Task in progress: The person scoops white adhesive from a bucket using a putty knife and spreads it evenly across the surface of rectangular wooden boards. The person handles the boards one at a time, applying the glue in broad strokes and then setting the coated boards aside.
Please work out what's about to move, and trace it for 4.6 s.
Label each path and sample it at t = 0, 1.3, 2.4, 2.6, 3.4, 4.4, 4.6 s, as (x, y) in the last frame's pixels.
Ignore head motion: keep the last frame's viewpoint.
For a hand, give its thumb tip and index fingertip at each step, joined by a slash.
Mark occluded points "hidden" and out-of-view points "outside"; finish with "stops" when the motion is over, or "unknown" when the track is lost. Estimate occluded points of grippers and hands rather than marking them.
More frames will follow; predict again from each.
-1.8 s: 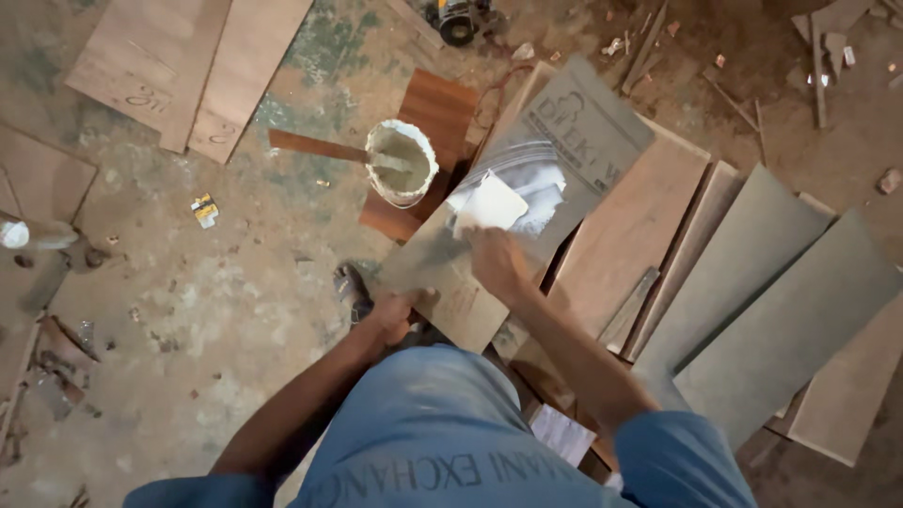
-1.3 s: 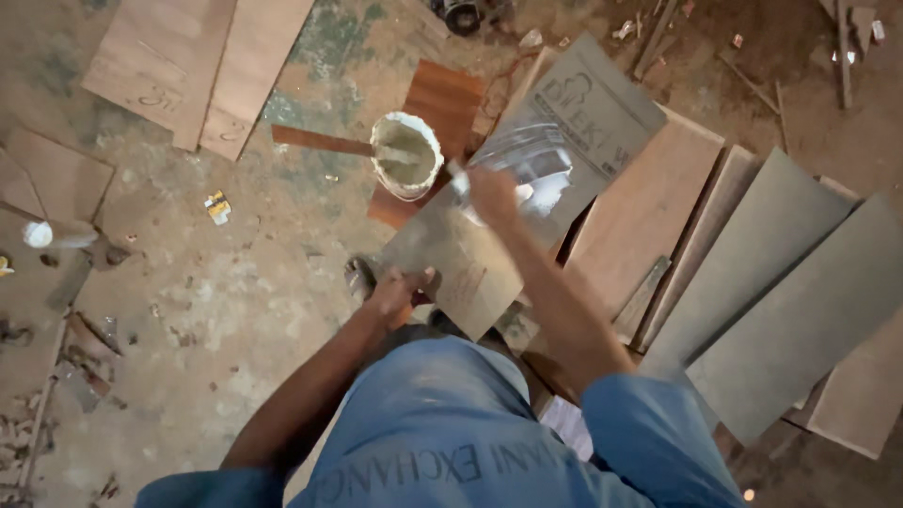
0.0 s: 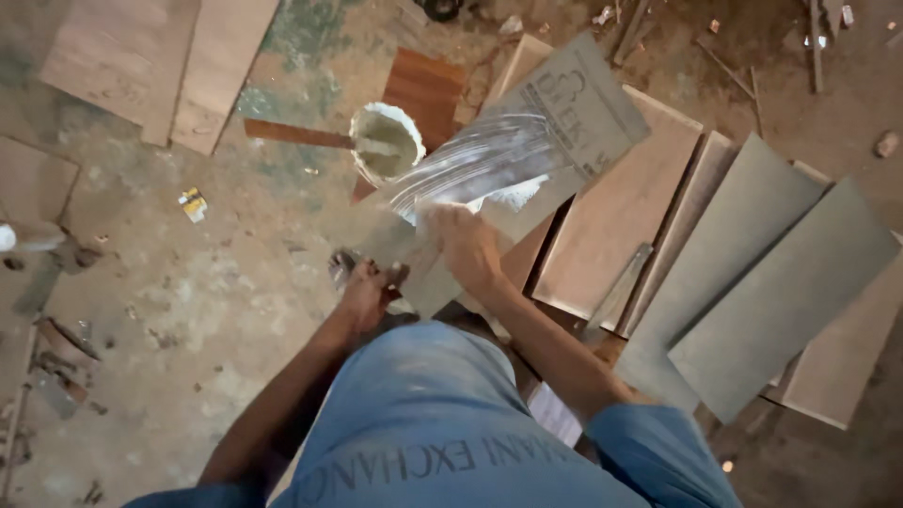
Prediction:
grey laminate sheet with printed logo: (505, 178) (517, 211) (525, 218) (526, 218) (526, 222) (523, 219) (523, 228)
flat brown glue spreader: (427, 214) (573, 200) (573, 210) (507, 283) (510, 203) (463, 209) (449, 218)
left hand: (397, 269)/(397, 261) (394, 269)/(387, 249) (421, 264)/(418, 242) (426, 267)/(420, 243) (435, 270)/(433, 249) (432, 268)/(427, 237) (440, 268)/(436, 237)
right hand: (440, 240)/(432, 227) (585, 226)/(581, 210) (587, 227)/(578, 214) (513, 291)/(505, 272) (527, 219)/(509, 203) (478, 216)/(467, 208) (470, 222)/(450, 215)

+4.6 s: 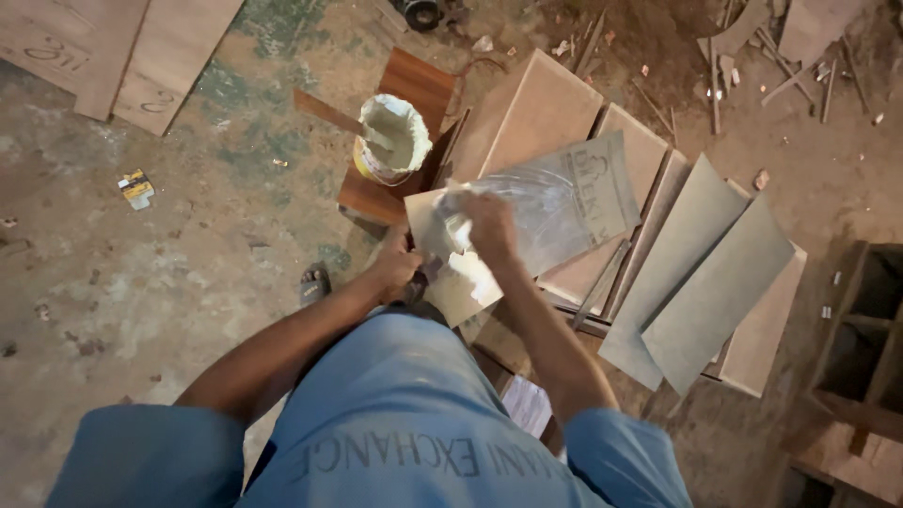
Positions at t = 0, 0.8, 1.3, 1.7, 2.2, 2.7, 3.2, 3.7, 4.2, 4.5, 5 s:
grey laminate sheet with printed logo: (522, 223) (525, 218) (528, 216) (540, 219) (540, 214) (535, 209) (533, 204) (531, 198) (540, 199) stops
flat brown glue spreader: (451, 205) (440, 186) (402, 197) (474, 192) (448, 205) (501, 197) (436, 196) (555, 189) (421, 181) (442, 204) (481, 206)
left hand: (436, 253)/(434, 222) (435, 245)/(435, 213) (443, 242)/(442, 211) (446, 250)/(448, 208) (437, 245)/(440, 204) (430, 239)/(431, 204) (427, 247)/(426, 213) (428, 243)/(423, 203) (426, 237)/(428, 208) (434, 247)/(435, 209) (438, 244)/(442, 202)
right hand: (472, 212)/(453, 202) (456, 190)/(452, 194) (422, 236)/(410, 196) (479, 194)/(477, 194) (468, 212)/(456, 191) (504, 202)/(500, 187) (438, 204)/(434, 182) (555, 192)/(552, 184) (409, 233)/(413, 196) (441, 239)/(439, 223) (492, 205)/(491, 205)

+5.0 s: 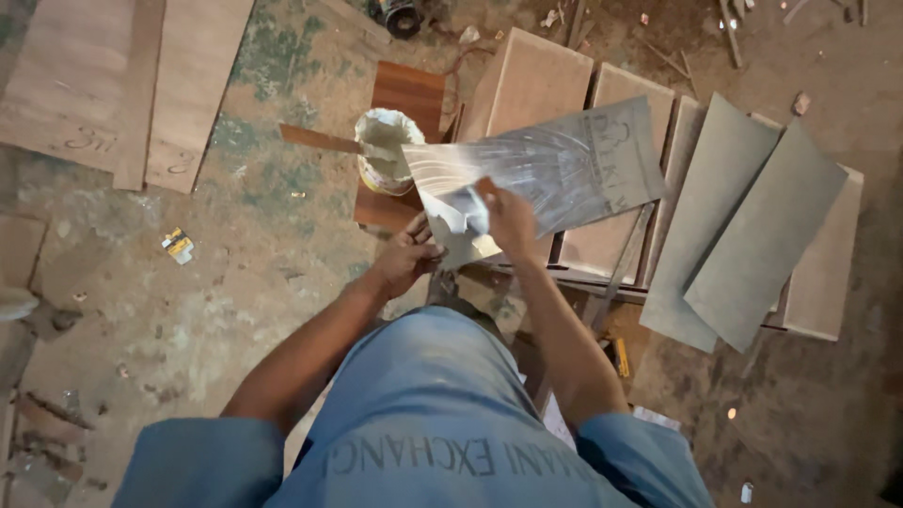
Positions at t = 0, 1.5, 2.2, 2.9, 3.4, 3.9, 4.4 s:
grey laminate sheet with printed logo: (533, 179) (537, 188) (540, 187) (527, 192) (515, 190) (511, 180) (507, 177)
flat brown glue spreader: (481, 199) (473, 256) (530, 220) (575, 206) (491, 264) (499, 217) (456, 263)
left hand: (440, 247)/(438, 204) (427, 213)/(444, 215) (433, 210)/(443, 204) (418, 210)/(426, 204) (403, 217)/(412, 214) (409, 220)/(414, 209) (406, 214)/(416, 206)
right hand: (491, 196)/(491, 195) (486, 264)/(472, 249) (539, 220)/(535, 215) (581, 211)/(571, 213) (513, 271)/(515, 268) (508, 218)/(510, 220) (468, 270)/(459, 259)

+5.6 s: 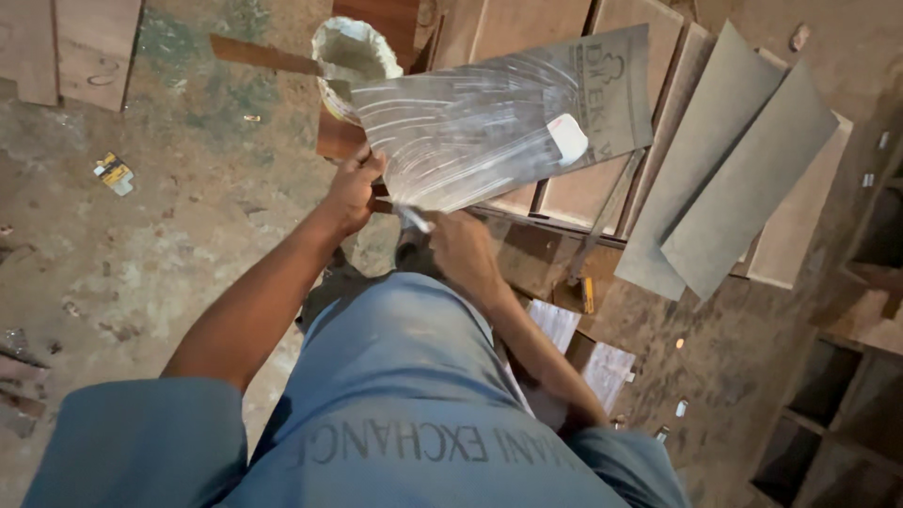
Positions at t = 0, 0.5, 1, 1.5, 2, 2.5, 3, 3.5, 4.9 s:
grey laminate sheet with printed logo: (502, 124) (495, 125) (499, 126) (507, 128) (517, 129) (522, 136) (455, 137) (468, 130) (479, 83)
flat brown glue spreader: (416, 217) (533, 129) (478, 150) (500, 134) (481, 147) (480, 172) (617, 151) (615, 211) (546, 9)
left hand: (384, 152)/(391, 140) (379, 164)/(387, 152) (384, 162)/(392, 149) (388, 158)/(398, 147) (388, 161)/(402, 149) (391, 166)/(400, 153) (288, 136)/(296, 126) (248, 59)/(298, 68) (392, 181)/(391, 175)
right hand: (436, 232)/(429, 216) (539, 140)/(538, 133) (482, 176)/(480, 163) (508, 152)/(505, 145) (488, 161)/(487, 166) (494, 189)/(476, 172) (635, 150)/(625, 145) (629, 216)/(617, 211) (555, 35)/(551, 18)

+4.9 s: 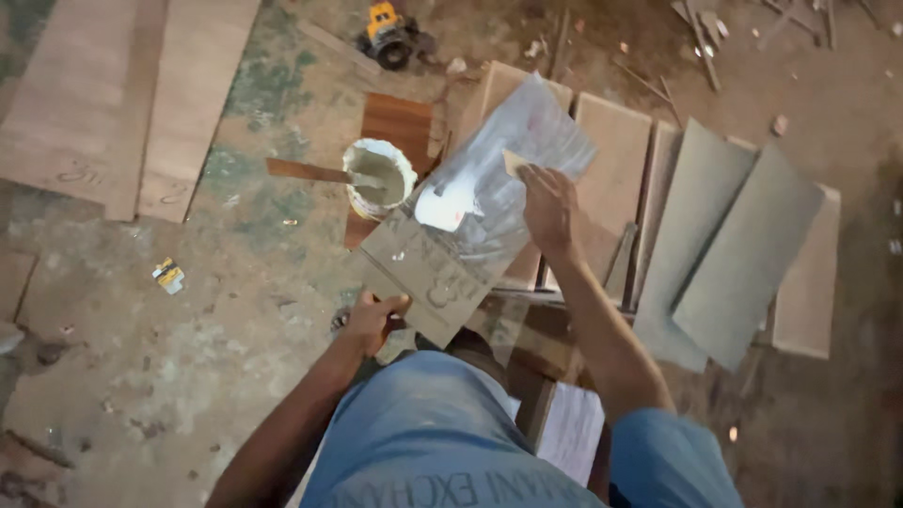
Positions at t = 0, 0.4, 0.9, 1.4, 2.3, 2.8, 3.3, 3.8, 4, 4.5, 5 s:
grey laminate sheet with printed logo: (473, 214) (447, 202) (442, 212) (436, 211) (452, 215) (454, 204) (441, 205) (454, 189) (450, 192) (446, 188) (454, 168)
flat brown glue spreader: (516, 164) (464, 111) (476, 87) (379, 187) (404, 187) (362, 235) (471, 178) (336, 236) (349, 225) (436, 158) (336, 245)
left hand: (403, 300)/(402, 294) (375, 309)/(370, 297) (370, 304)/(365, 281) (381, 302)/(377, 279) (393, 287)/(389, 265) (406, 282)/(392, 258) (387, 283)/(362, 242) (406, 273)/(386, 243) (406, 274)/(379, 241) (388, 275)/(368, 235) (394, 268)/(375, 235)
right hand: (527, 181)/(521, 169) (464, 129)/(457, 122) (475, 97)/(463, 82) (405, 190)/(393, 183) (414, 189)/(422, 192) (375, 248)/(376, 244) (464, 172)/(474, 180) (344, 231)/(345, 224) (361, 236)/(347, 219) (435, 159)/(439, 160) (350, 239)/(340, 227)

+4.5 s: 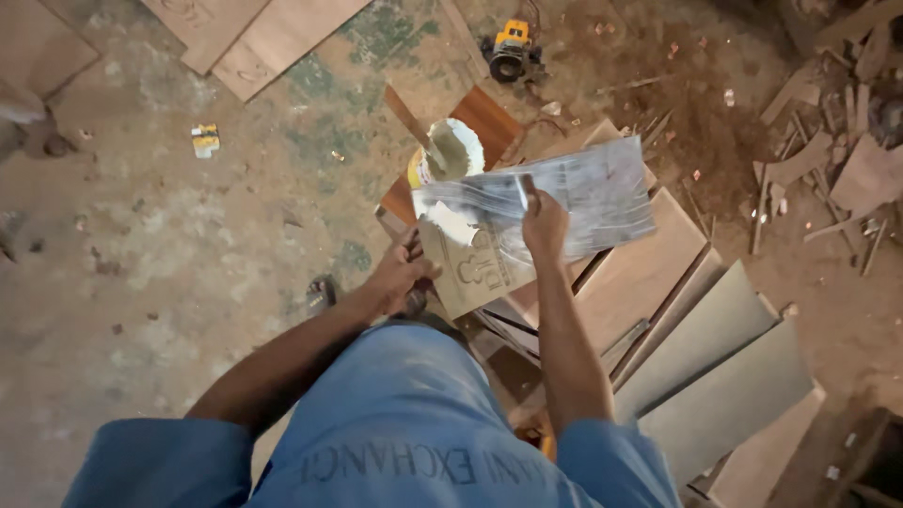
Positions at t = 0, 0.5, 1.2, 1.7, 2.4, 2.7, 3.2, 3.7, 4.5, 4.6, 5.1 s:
grey laminate sheet with printed logo: (531, 223) (544, 210) (542, 212) (540, 207) (549, 212) (544, 211) (553, 213) (541, 220) stops
flat brown glue spreader: (528, 190) (417, 218) (509, 200) (448, 213) (450, 217) (511, 213) (445, 240) (458, 285) (489, 224) (471, 225) (434, 272)
left hand: (437, 268)/(435, 222) (443, 264)/(438, 224) (436, 262)/(433, 217) (439, 262)/(435, 217) (447, 264)/(450, 227) (443, 262)/(442, 219) (436, 266)/(447, 232) (409, 210)/(438, 223) (410, 234)/(427, 236) (413, 232)/(431, 237) (406, 215)/(433, 233)
right hand: (529, 192)/(528, 193) (433, 221)/(428, 205) (517, 209)/(515, 203) (445, 234)/(446, 213) (462, 223)/(453, 209) (522, 217)/(515, 205) (454, 252)/(453, 239) (496, 309)/(476, 290) (497, 235)/(495, 228) (480, 240)/(477, 231) (446, 285)/(441, 269)

